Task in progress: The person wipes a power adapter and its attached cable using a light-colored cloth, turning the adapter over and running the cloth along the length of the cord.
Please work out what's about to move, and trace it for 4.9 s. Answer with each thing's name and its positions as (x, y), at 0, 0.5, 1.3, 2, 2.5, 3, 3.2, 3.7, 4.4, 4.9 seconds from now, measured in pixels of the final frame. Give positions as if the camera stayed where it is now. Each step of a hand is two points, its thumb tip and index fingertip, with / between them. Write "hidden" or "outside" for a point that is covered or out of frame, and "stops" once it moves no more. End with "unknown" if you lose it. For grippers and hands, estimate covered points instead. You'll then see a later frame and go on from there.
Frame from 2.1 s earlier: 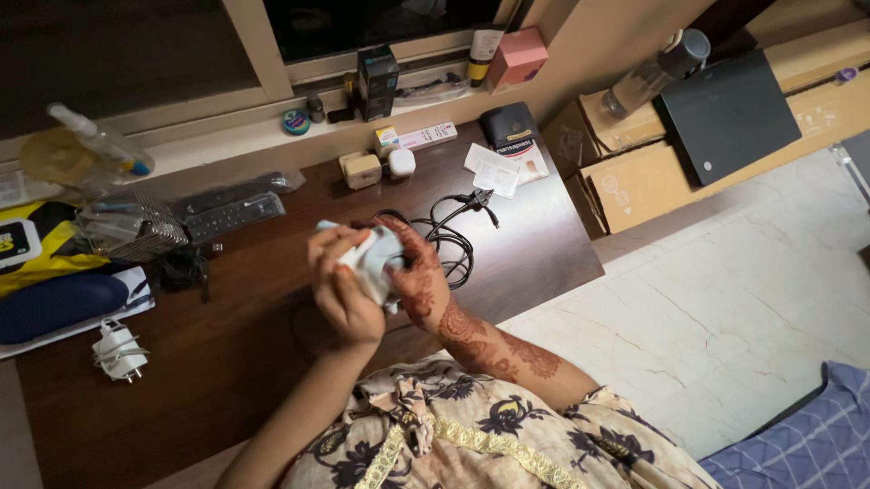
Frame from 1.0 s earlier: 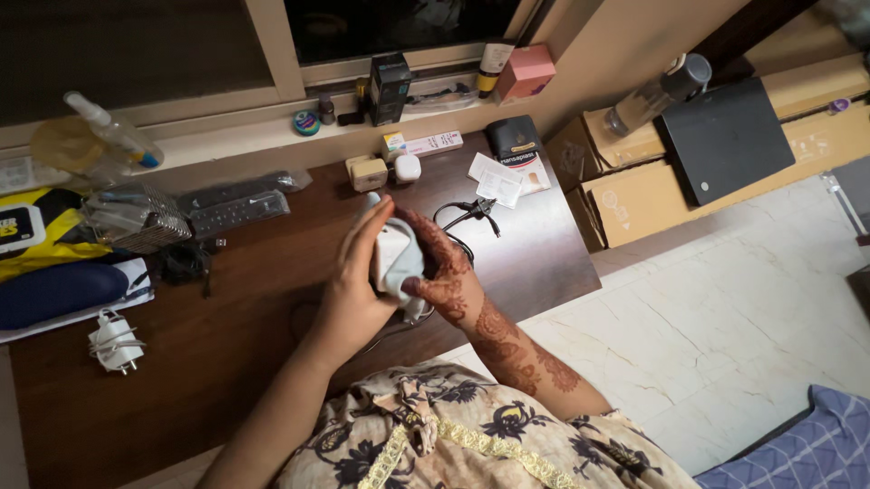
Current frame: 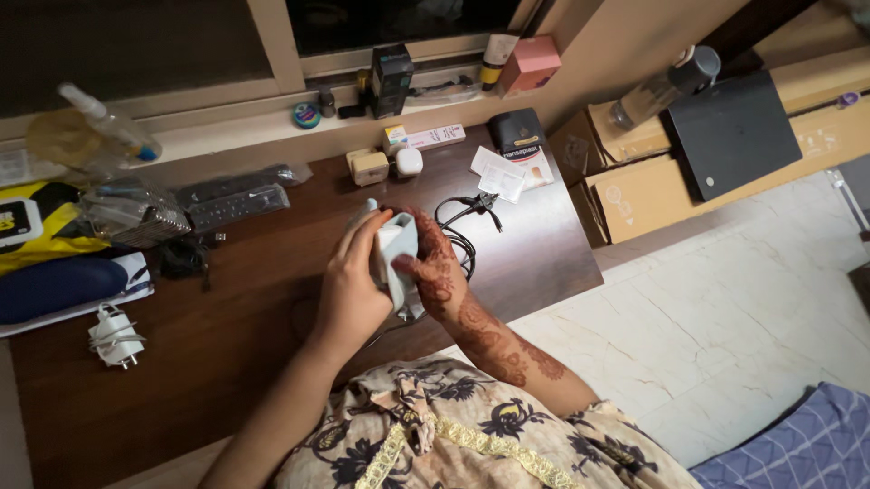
white USB wall charger: (385, 242) (389, 251) (382, 258) (381, 256) (385, 252) (378, 258) (386, 268) (378, 266) (389, 251) (388, 268)
light blue cloth: (401, 258) (409, 257) (412, 274) (394, 253) (396, 256) (401, 273) (407, 261) (393, 258) (459, 224) (432, 261)
left hand: (394, 268)/(386, 214) (402, 267)/(384, 207) (428, 286)/(378, 216) (398, 258)/(387, 222) (406, 260)/(389, 227) (406, 262)/(381, 227) (412, 267)/(392, 234) (406, 264)/(385, 230) (394, 275)/(374, 232) (402, 284)/(375, 247)
right hand: (397, 263)/(398, 211) (414, 246)/(403, 210) (389, 288)/(396, 213) (391, 256)/(388, 221) (392, 262)/(387, 228) (394, 291)/(393, 215) (413, 259)/(397, 221) (397, 255)/(389, 215) (485, 216)/(481, 176) (472, 224)/(448, 221)

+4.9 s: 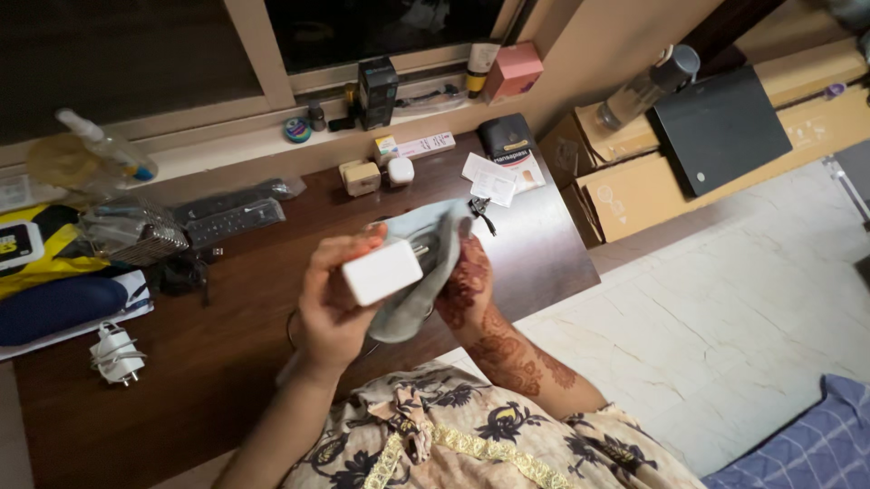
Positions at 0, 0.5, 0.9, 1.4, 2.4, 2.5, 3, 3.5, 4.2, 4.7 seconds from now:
white USB wall charger: (382, 272) (374, 275) (361, 273) (364, 278) (356, 280) (356, 280) (346, 287) (336, 288) (344, 288) (346, 286)
light blue cloth: (428, 265) (425, 230) (379, 295) (392, 294) (382, 301) (385, 298) (385, 284) (375, 292) (377, 293) (363, 300)
left hand: (396, 287)/(368, 251) (398, 294)/(364, 261) (375, 293)/(353, 256) (377, 293)/(353, 260) (372, 294)/(347, 264) (363, 295)/(347, 259) (290, 234)/(318, 265) (267, 232)/(315, 261) (293, 232)/(337, 264) (314, 229)/(340, 264)
right hand: (467, 228)/(443, 225) (429, 285)/(423, 238) (414, 294)/(398, 234) (388, 293)/(378, 238) (387, 304)/(363, 253) (390, 303)/(365, 252) (378, 281)/(363, 262) (367, 299)/(358, 281) (362, 308)/(361, 275) (362, 309)/(348, 267)

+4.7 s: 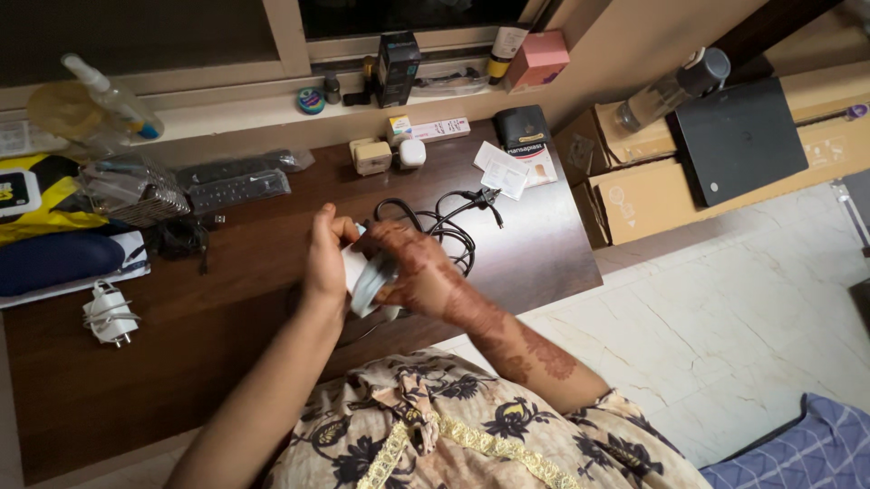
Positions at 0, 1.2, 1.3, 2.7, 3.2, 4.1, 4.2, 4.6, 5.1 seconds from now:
white USB wall charger: (353, 268) (341, 262) (335, 263) (415, 249) (436, 236) (505, 183) (502, 187) (473, 172) (460, 166)
light blue cloth: (372, 283) (368, 265) (374, 278) (455, 248) (457, 265) (482, 218) (476, 231) (455, 263) (463, 261)
left hand: (325, 207)/(349, 244) (306, 198)/(333, 229) (287, 200)/(319, 235) (404, 276)/(403, 233) (408, 255)/(427, 226) (474, 214)/(490, 181) (469, 214)/(488, 182) (461, 195)/(467, 170) (454, 187)/(460, 173)
right hand: (371, 292)/(360, 248) (361, 273)/(362, 249) (368, 278)/(361, 255) (485, 228)/(482, 208) (490, 256)/(493, 227) (486, 218)/(502, 181) (496, 210)/(495, 185) (540, 237)/(529, 237) (545, 248)/(533, 249)

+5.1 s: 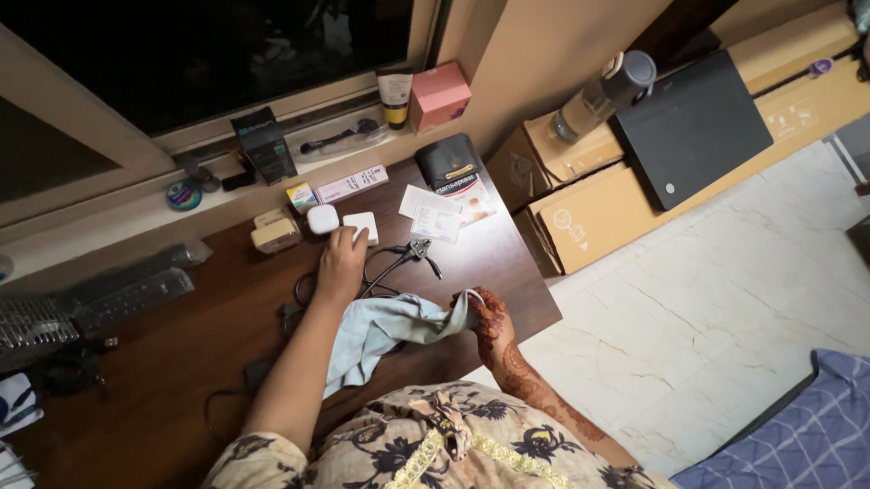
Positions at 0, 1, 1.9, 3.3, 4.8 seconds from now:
white USB wall charger: (360, 227) (342, 223) stops
light blue cloth: (385, 327) (408, 318) (528, 294) (293, 376) (284, 371)
black power adapter with cable: (261, 374) (261, 374) (324, 342) hidden hidden
left hand: (362, 248)/(365, 231) (373, 248)/(366, 229) (351, 286)/(338, 280) (194, 400)/(233, 365) (227, 406)/(273, 334)
right hand: (472, 296)/(461, 298) (496, 293)/(496, 277) (555, 281)/(543, 272) (305, 379)/(299, 368) (270, 402)/(281, 374)

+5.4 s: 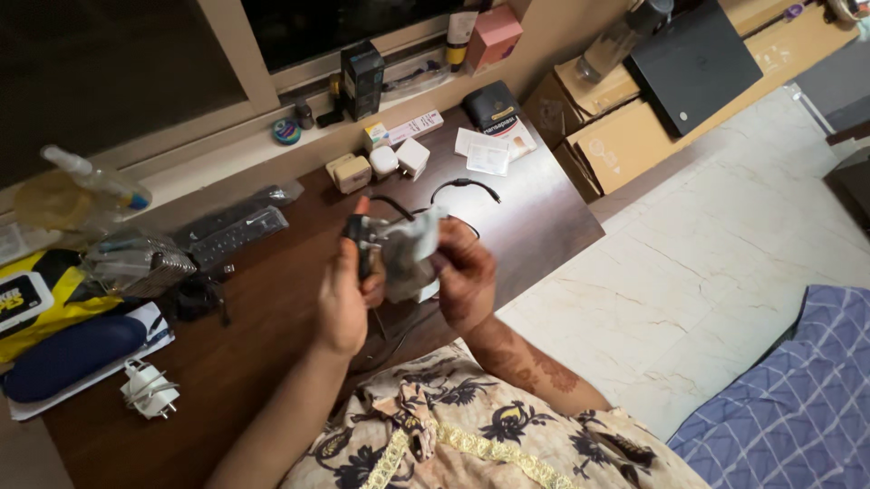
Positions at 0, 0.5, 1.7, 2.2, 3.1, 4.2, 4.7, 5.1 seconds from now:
light blue cloth: (411, 253) (409, 255) (415, 259) (387, 271) (375, 292) (391, 276) (357, 282) (384, 260)
black power adapter with cable: (367, 242) (387, 255) (385, 250) (391, 252) (347, 287) (345, 220) (302, 283) (334, 254)
left hand: (346, 239)/(369, 206) (395, 267)/(352, 212) (391, 262)/(325, 209) (379, 237)/(365, 216) (102, 230)/(161, 225) (109, 336)/(156, 234) (277, 311)/(312, 207) outside/(8, 352)
right hand: (426, 253)/(421, 241) (426, 250)/(420, 226) (444, 222)/(429, 218) (382, 283)/(385, 250) (385, 315)/(379, 303) (423, 247)/(408, 241) (356, 247)/(314, 202) (387, 197)/(361, 167)

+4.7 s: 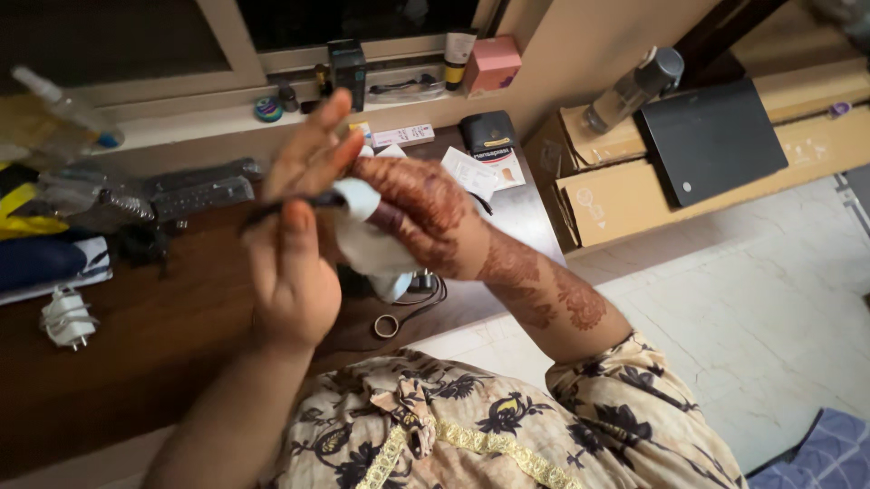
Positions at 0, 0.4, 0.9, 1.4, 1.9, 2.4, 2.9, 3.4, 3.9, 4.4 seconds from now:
light blue cloth: (370, 242) (396, 248) (413, 205) (464, 183) (430, 163) (377, 244) (385, 224) (355, 199) (448, 149) (325, 235)
black power adapter with cable: (326, 217) (355, 218) (380, 244) (383, 273) (412, 237) (357, 245) (376, 242) (354, 233) (331, 242) (348, 247)
left hand: (308, 208)/(352, 143) outside/(96, 206) outside/(60, 250) (321, 378)/(383, 222) (338, 209)/(317, 162) (318, 76)/(322, 133) (173, 142)/(163, 154) (376, 229)/(361, 204) (283, 225)/(338, 217) (319, 223)/(358, 214)
right hand: (375, 210)/(350, 165) (411, 192)/(393, 161) (420, 150)/(410, 131) (553, 72)/(524, 53) (455, 99)/(451, 44) (395, 199)/(389, 166) (396, 175)/(394, 158) (378, 147)/(375, 117) (456, 164)/(473, 120) (357, 249)/(339, 237)

